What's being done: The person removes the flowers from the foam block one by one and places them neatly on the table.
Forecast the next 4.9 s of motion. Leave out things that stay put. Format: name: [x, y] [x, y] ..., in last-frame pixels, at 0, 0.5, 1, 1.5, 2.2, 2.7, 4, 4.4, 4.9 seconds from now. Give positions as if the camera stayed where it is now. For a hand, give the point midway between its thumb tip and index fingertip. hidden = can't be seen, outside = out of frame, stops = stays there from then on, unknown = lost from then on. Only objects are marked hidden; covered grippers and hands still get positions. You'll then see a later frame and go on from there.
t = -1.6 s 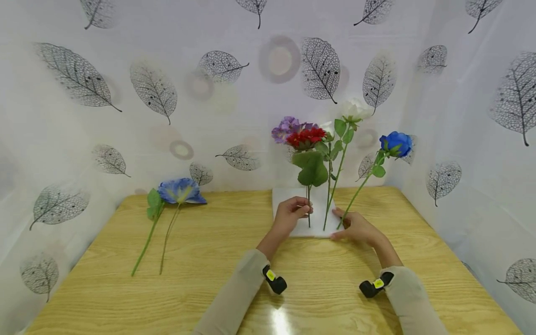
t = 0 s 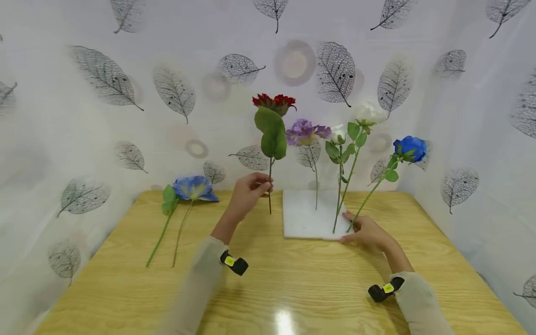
red flower with broad leaves: [273, 149] [248, 165] [224, 179] [210, 192] [213, 205] [210, 208] [209, 214] [209, 215] [215, 214]
left hand: [270, 182] [244, 196] [219, 207] [205, 216] [205, 230] [203, 232] stops

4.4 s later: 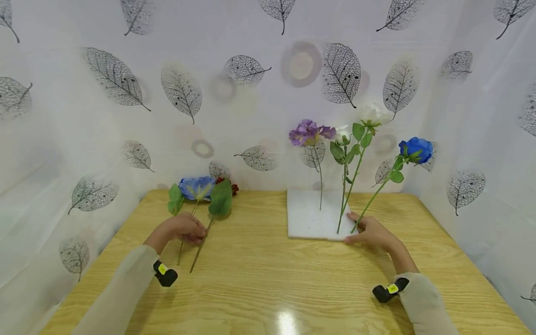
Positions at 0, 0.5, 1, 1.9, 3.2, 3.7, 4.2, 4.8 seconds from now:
left hand: [205, 235] [205, 232] [226, 213] [307, 200] [341, 213] [343, 215] stops

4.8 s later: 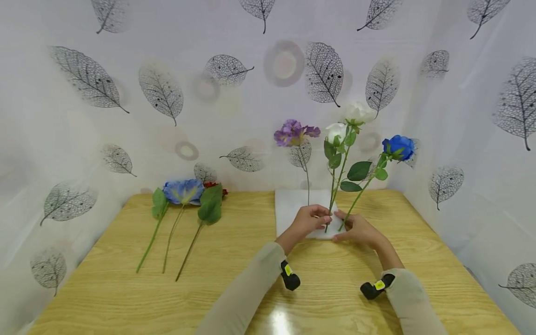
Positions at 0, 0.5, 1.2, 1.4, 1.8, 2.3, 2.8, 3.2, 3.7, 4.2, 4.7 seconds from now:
small white rose with dark leaves: [333, 176] [327, 172] [319, 166] [310, 162] [287, 157] [260, 163] [239, 182] [232, 192] [226, 203] [225, 213] [223, 224]
left hand: [331, 216] [329, 212] [314, 207] [305, 204] [282, 199] [253, 202] [228, 213] [219, 221] [217, 229] [216, 239] [214, 247]

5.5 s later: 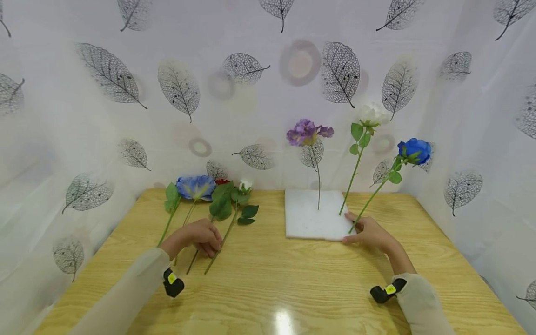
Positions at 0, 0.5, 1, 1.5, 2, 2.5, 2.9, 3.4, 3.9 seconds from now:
left hand: [221, 247] [220, 248] [221, 247] [222, 244] [228, 224] [256, 205] [290, 191] [312, 185] [318, 190]

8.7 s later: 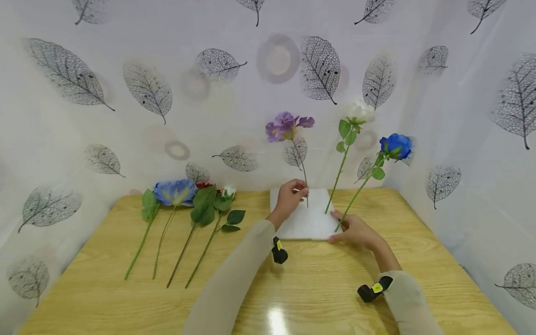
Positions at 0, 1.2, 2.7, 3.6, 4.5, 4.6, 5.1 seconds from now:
purple flower: [301, 161] [278, 155] [243, 199] [242, 219] [244, 223] [245, 223] [250, 225]
left hand: [308, 189] [276, 190] [235, 233] [233, 248] [239, 247] [241, 247] [246, 248]

